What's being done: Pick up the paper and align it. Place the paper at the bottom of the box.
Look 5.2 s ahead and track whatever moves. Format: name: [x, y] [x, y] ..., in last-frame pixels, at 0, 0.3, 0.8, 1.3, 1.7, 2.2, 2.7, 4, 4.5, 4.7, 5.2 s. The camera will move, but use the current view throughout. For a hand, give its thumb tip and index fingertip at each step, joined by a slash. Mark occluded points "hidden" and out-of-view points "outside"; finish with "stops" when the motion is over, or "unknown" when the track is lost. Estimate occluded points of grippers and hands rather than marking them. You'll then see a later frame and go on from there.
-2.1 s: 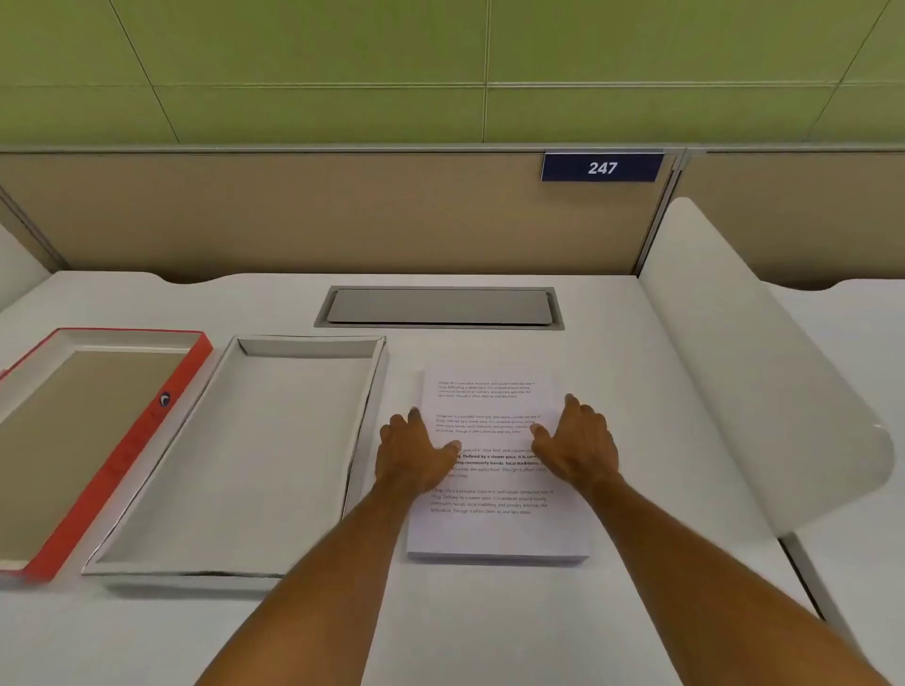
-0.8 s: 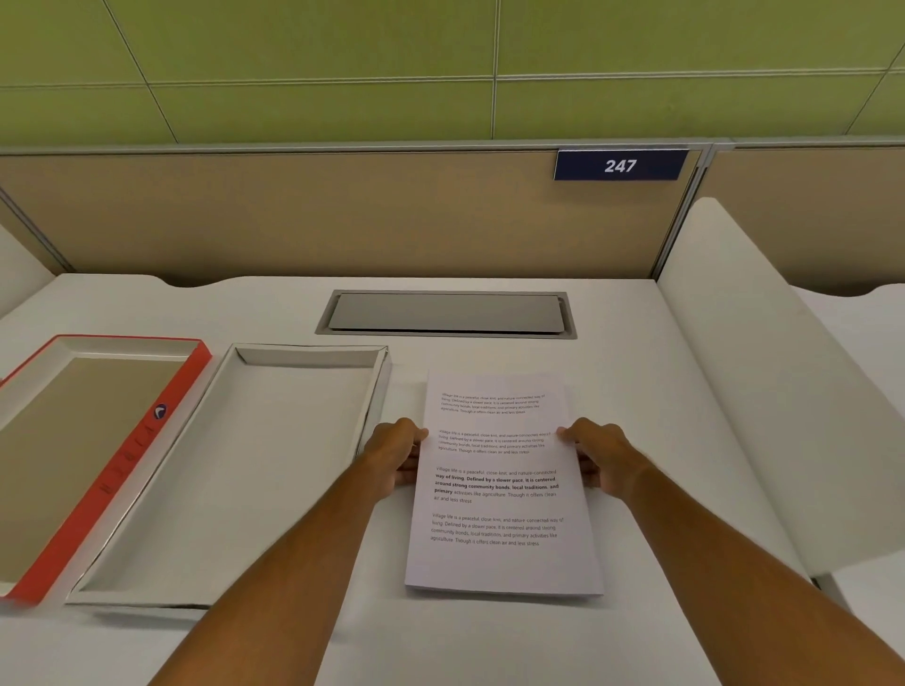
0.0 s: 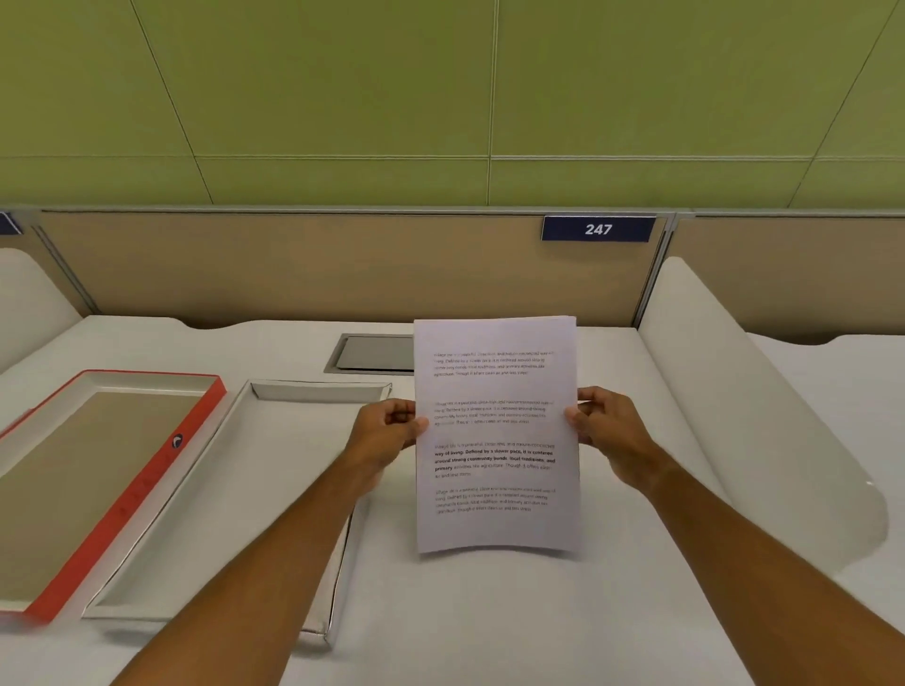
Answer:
stack of printed white paper: [496, 434] [496, 419] [497, 423] [499, 425] [500, 427] [502, 428] [500, 427] [282, 444] [275, 473] [276, 477] [281, 483]
left hand: [422, 422]/[421, 414] [421, 422]/[415, 414] [425, 395]/[419, 380] [422, 395]/[419, 377] [430, 362]/[407, 299] [426, 364]/[417, 319] [424, 420]/[414, 406] [214, 414]/[203, 413] [227, 443]/[221, 440] [234, 442]/[222, 439] [236, 446]/[225, 439]
right hand: [569, 408]/[563, 402] [573, 415]/[568, 407] [574, 411]/[575, 401] [573, 410]/[574, 398] [563, 376]/[589, 310] [567, 377]/[579, 321] [570, 439]/[571, 427] [357, 423]/[360, 423] [338, 444]/[340, 446] stops

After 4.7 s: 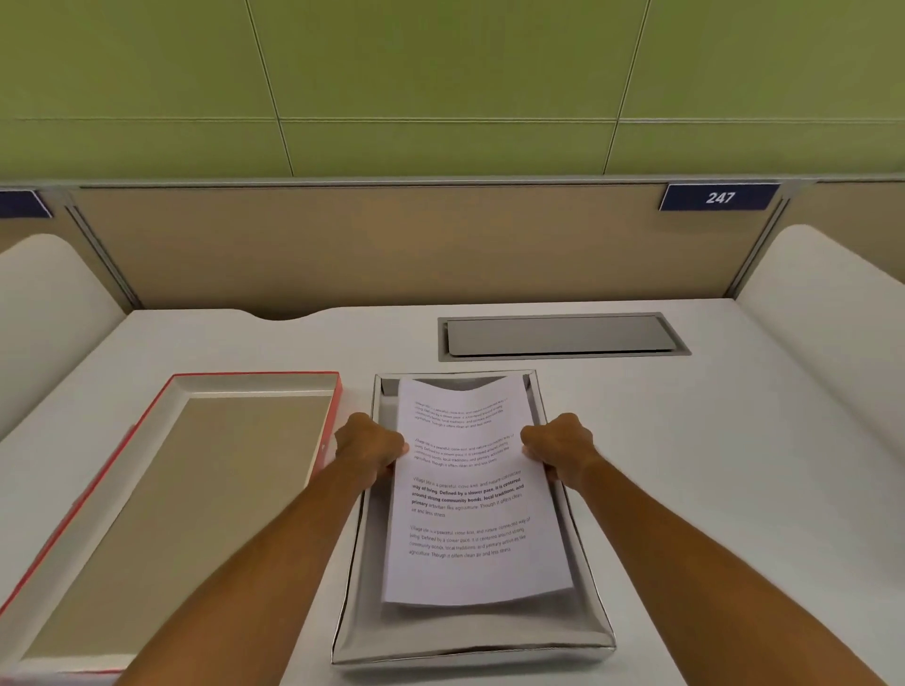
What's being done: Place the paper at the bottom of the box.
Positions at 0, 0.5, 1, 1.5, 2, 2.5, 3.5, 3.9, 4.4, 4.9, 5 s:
stack of printed white paper: [470, 481] [468, 487] [465, 490] [465, 491] [465, 491] [465, 493] [469, 491] [465, 492] [458, 502] stops
left hand: [409, 446]/[391, 444] [404, 449]/[392, 443] [405, 403]/[401, 434] [405, 402]/[401, 440] [442, 599]/[388, 484] [418, 604]/[393, 498] [388, 419]/[410, 458] [367, 410]/[394, 473] [417, 435]/[402, 462] [418, 497]/[356, 423] [413, 511]/[346, 434]
right hand: [530, 439]/[536, 444] [517, 445]/[525, 441] [511, 438]/[519, 449] [511, 426]/[514, 449] [500, 608]/[519, 482] [527, 596]/[517, 493] [505, 422]/[496, 444] [526, 405]/[505, 440] [473, 434]/[511, 424] [434, 494]/[481, 412] [427, 509]/[475, 419]

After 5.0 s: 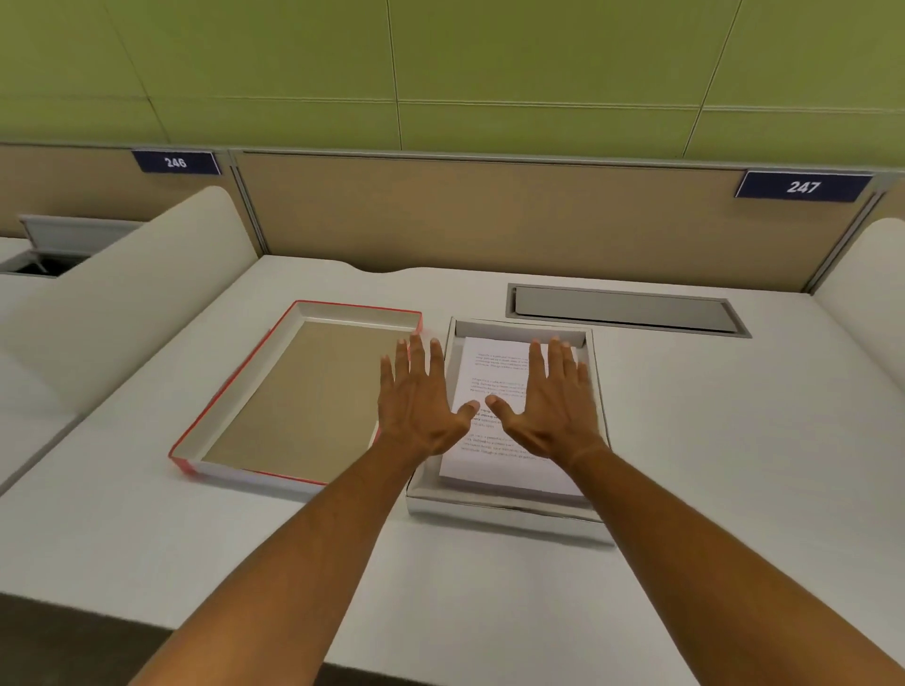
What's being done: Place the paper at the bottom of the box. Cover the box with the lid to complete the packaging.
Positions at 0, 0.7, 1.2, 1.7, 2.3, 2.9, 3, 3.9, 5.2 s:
red-orange box lid: [318, 390] [318, 390] [313, 390] [341, 322] [417, 324] [513, 378] [521, 388] [525, 406] [520, 418]
left hand: [479, 396]/[434, 335] [410, 409]/[381, 357] [378, 408]/[380, 403] [311, 239]/[314, 240] [303, 303]/[321, 302] [425, 363]/[421, 377] [433, 371]/[426, 384] [437, 390]/[430, 401] [439, 387]/[427, 391]
right hand: [490, 395]/[535, 341] [422, 402]/[475, 348] [413, 391]/[473, 345] [432, 337]/[450, 338] [498, 338]/[482, 352] [604, 388]/[597, 396] [609, 396]/[602, 407] [611, 414]/[610, 431] [600, 405]/[609, 417]

